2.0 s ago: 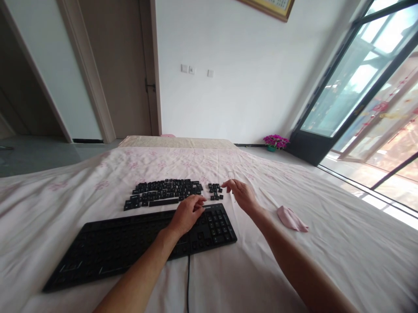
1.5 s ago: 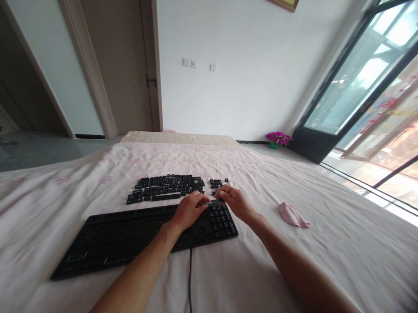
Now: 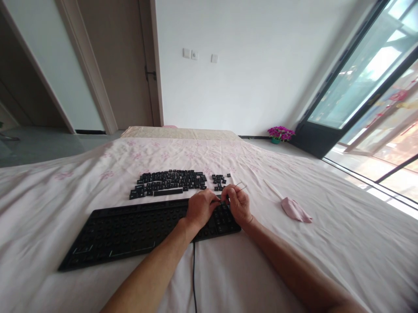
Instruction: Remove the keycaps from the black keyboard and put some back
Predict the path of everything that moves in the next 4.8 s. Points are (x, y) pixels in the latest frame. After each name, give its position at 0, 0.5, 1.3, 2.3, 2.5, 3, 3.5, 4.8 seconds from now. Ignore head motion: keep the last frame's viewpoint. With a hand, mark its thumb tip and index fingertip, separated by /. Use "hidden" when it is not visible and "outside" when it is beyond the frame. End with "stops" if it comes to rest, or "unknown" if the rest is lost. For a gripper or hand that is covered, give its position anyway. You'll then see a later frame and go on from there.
wire keycap puller: (230, 193) (230, 193) (218, 191) (239, 176) (237, 183) (230, 205) (230, 206) (240, 193)
black keycap: (220, 202) (219, 198) (214, 193) (233, 174) stops
left hand: (220, 204)/(219, 202) (218, 204)/(220, 197) (214, 195)/(208, 180) (212, 198)/(217, 190) (210, 195)/(214, 188) (143, 208)/(147, 201) (139, 209)/(138, 206) (148, 208)/(147, 203)
right hand: (230, 187)/(225, 198) (236, 187)/(225, 194) (217, 195)/(216, 194) (237, 174)/(236, 175) unknown

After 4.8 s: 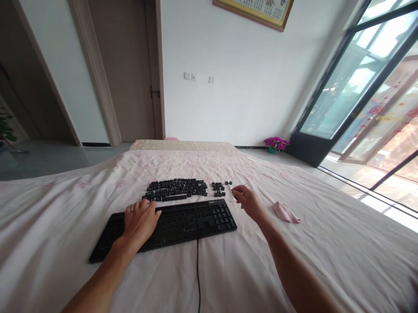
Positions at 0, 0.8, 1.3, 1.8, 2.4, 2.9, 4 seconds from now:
wire keycap puller: (234, 197) (220, 203) (222, 200) (226, 195) (220, 195) (239, 184) (229, 200)
black keycap: hidden hidden (219, 204) (220, 195) (216, 197) (235, 183) (233, 182)
left hand: (159, 210)/(157, 207) (218, 208)/(218, 205) (222, 206)/(219, 204) (217, 202)/(219, 193) (216, 201)/(214, 187) (215, 200)/(215, 188) (217, 205)/(222, 201)
right hand: (234, 191)/(232, 193) (219, 200)/(219, 203) (224, 196)/(222, 202) (227, 195)/(223, 197) (219, 198)/(218, 198) (237, 183)/(237, 183) (227, 196)/(228, 198)

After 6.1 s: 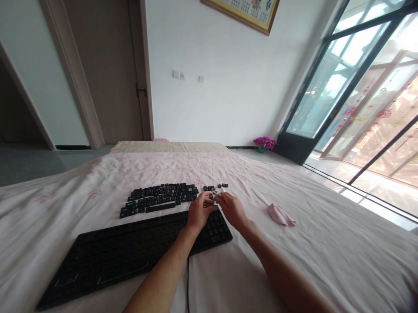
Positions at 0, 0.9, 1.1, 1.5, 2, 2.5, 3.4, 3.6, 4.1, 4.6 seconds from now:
wire keycap puller: (217, 197) (236, 184) (235, 184) (237, 182) (224, 205) (208, 213) (204, 216) (207, 217) (202, 213) (202, 208)
black keycap: (213, 197) (231, 184) stops
left hand: (215, 207)/(213, 194) (211, 208)/(215, 199) (211, 208)/(216, 202) (210, 207)/(216, 204) (202, 207)/(208, 205) (198, 217)/(205, 215) (206, 220)/(204, 221) (207, 217)/(205, 221) (201, 217)/(202, 211) (201, 215)/(196, 201)
right hand: (218, 197)/(216, 200) (234, 185)/(231, 183) (233, 185)/(230, 183) (234, 179)/(231, 180) (220, 199)/(221, 201) (209, 211)/(208, 213) (203, 213)/(201, 218) (207, 214)/(205, 218) (206, 216)/(198, 210) (203, 212)/(202, 211)

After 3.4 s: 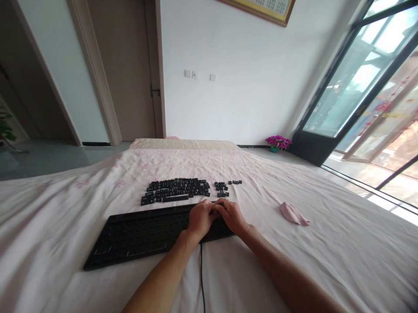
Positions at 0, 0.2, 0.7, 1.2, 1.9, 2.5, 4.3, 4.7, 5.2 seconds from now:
black keyboard: (165, 231) (165, 231) (165, 231) (165, 231) (165, 231) (165, 231) (103, 247) (103, 243) (100, 246)
wire keycap puller: (217, 209) (219, 210) (215, 205) (215, 202) (236, 186) (236, 186) (199, 224) (197, 212) (178, 214)
black keycap: hidden hidden (212, 206) (211, 204) (231, 185) stops
left hand: (218, 213)/(216, 214) (220, 210)/(217, 214) (214, 210)/(214, 204) (214, 208)/(209, 195) (211, 210)/(212, 194) (211, 208)/(213, 197) (100, 238)/(106, 220) (143, 267)/(150, 232) (178, 221)/(181, 215)
right hand: (216, 206)/(214, 210) (219, 207)/(217, 211) (219, 208)/(211, 202) (215, 205)/(214, 205) (233, 186)/(232, 184) (234, 185)/(234, 184) (198, 215)/(197, 221) (198, 201)/(194, 201) (180, 206)/(179, 213)

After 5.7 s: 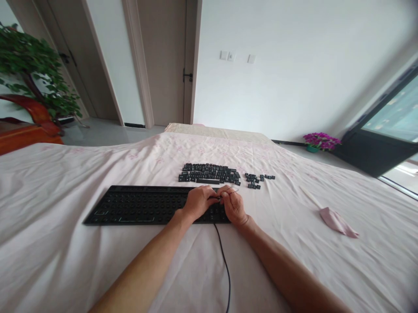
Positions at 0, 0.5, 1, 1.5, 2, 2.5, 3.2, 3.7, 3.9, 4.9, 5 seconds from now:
wire keycap puller: (223, 197) (222, 199) (222, 187) (221, 184) (274, 181) hidden hidden hidden hidden (244, 192) (232, 191)
black keycap: hidden (217, 200) (215, 188) (216, 188) (269, 178) stops
left hand: (219, 200)/(218, 200) (219, 198)/(217, 201) (213, 196)/(214, 182) (213, 191)/(212, 181) (214, 192)/(215, 187) (214, 192)/(216, 189) (215, 193)/(216, 190) stops
right hand: (224, 192)/(219, 196) (222, 198)/(216, 200) (226, 188)/(219, 188) (218, 191)/(216, 188) (271, 178)/(269, 177) (270, 180)/(267, 178) (270, 182)/(268, 178) (268, 178)/(267, 177) (265, 179)/(264, 179) (243, 176)/(235, 181) (233, 183)/(227, 186)

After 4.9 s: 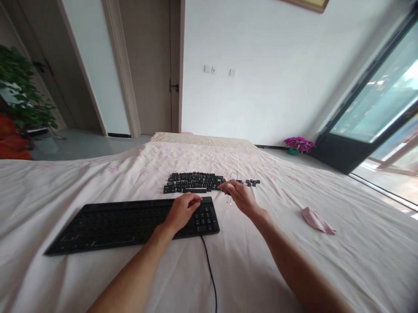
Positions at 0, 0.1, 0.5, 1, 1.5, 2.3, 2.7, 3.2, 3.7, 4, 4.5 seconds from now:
wire keycap puller: (229, 199) (217, 199) (207, 204) (205, 206) (214, 202) (219, 199) (204, 200) (203, 199) (245, 186) hidden hidden
black keycap: hidden hidden hidden hidden (204, 208) (206, 204) (201, 202) (199, 202) (242, 183) (262, 184) (260, 185)
left hand: (199, 203)/(203, 201) (199, 204)/(203, 202) (199, 206)/(204, 205) (203, 211)/(204, 212) (209, 205)/(206, 211) (207, 208)/(209, 204) (201, 199)/(200, 189) (199, 198)/(196, 186) (199, 199)/(201, 191) (200, 200)/(203, 196) (200, 200)/(204, 197)
right hand: (227, 183)/(220, 188) (217, 191)/(211, 194) (206, 200)/(205, 204) (204, 204)/(202, 208) (208, 200)/(207, 209) (217, 197)/(210, 202) (203, 200)/(202, 201) (204, 201)/(201, 203) (242, 184)/(241, 184) (264, 183)/(263, 183) (261, 185)/(260, 183)

